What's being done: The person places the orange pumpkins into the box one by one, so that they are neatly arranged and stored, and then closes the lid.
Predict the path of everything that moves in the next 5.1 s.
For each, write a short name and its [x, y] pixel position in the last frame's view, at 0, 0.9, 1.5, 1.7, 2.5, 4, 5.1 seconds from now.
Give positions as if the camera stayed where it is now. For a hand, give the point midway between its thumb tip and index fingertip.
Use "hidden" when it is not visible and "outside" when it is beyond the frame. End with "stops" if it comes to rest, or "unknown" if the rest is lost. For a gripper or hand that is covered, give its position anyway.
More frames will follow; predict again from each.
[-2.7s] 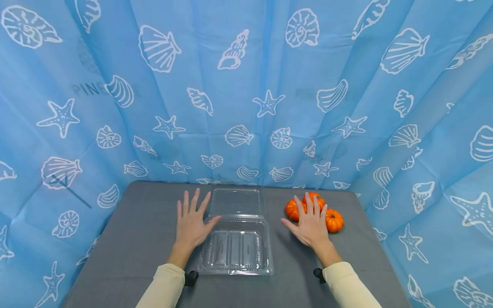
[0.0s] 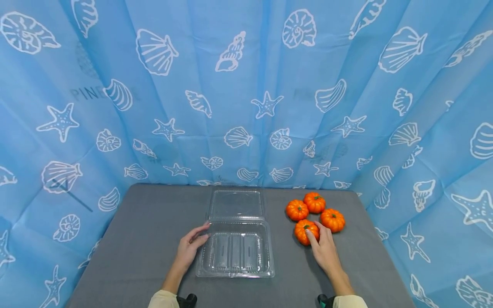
small orange pumpkin: [307, 232] [299, 224] [288, 219] [285, 218] [268, 225] [252, 254] [252, 255]
right hand: [317, 226] [305, 217] [296, 213] [293, 214] [275, 227] [257, 256] [255, 256]

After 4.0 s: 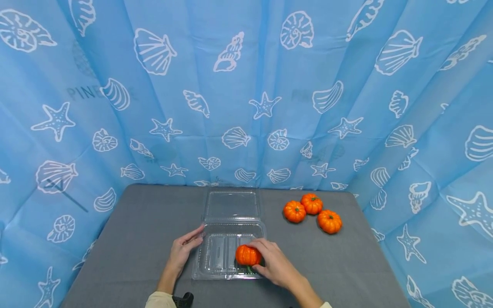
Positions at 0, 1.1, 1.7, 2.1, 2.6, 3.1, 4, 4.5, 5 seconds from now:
right hand: [254, 257] [252, 257] [256, 240] [262, 229] [267, 223] [277, 215] [295, 207] stops

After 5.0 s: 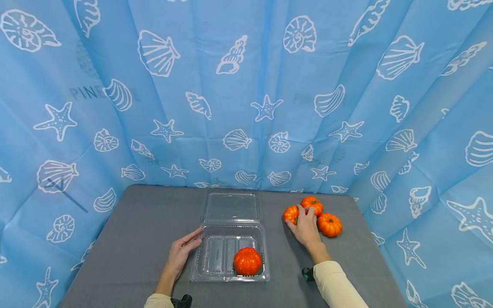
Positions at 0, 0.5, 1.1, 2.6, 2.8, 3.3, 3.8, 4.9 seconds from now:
small orange pumpkin: [293, 215] [292, 215] [287, 212] [263, 217] [258, 220] [250, 229] [250, 234] [247, 237]
right hand: [297, 213] [297, 214] [289, 210] [267, 219] [262, 221] [255, 229] [254, 235] [254, 235]

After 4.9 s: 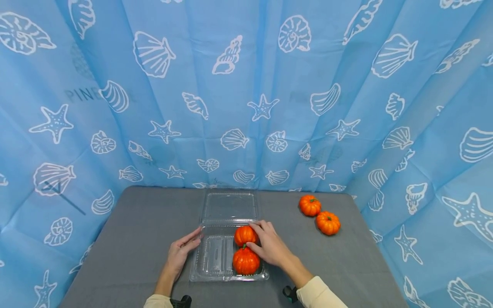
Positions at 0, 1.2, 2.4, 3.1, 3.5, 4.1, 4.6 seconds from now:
right hand: [252, 234] [271, 224] [309, 211] [325, 213] [332, 215] [331, 217] [334, 219]

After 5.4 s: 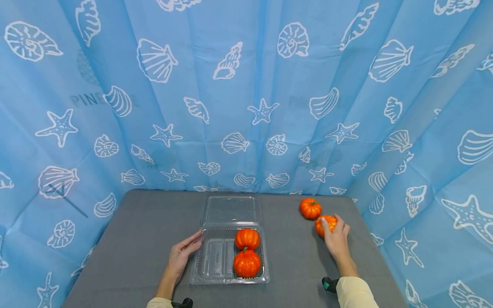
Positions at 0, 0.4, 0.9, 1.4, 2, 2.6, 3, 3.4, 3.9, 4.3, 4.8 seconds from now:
small orange pumpkin: [326, 226] [320, 221] [309, 212] [296, 206] [277, 211] [259, 216] [248, 222] [235, 235] [222, 248] [217, 254] [214, 261]
right hand: [335, 217] [329, 211] [317, 205] [302, 203] [279, 207] [263, 216] [254, 223] [241, 235] [227, 249] [221, 255] [218, 261]

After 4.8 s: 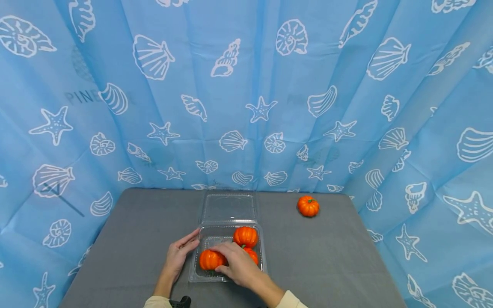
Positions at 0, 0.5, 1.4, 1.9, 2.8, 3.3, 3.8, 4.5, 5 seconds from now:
right hand: [217, 259] [216, 261] [221, 246] [232, 232] [253, 222] [266, 216] [282, 209] [300, 204] [306, 201]

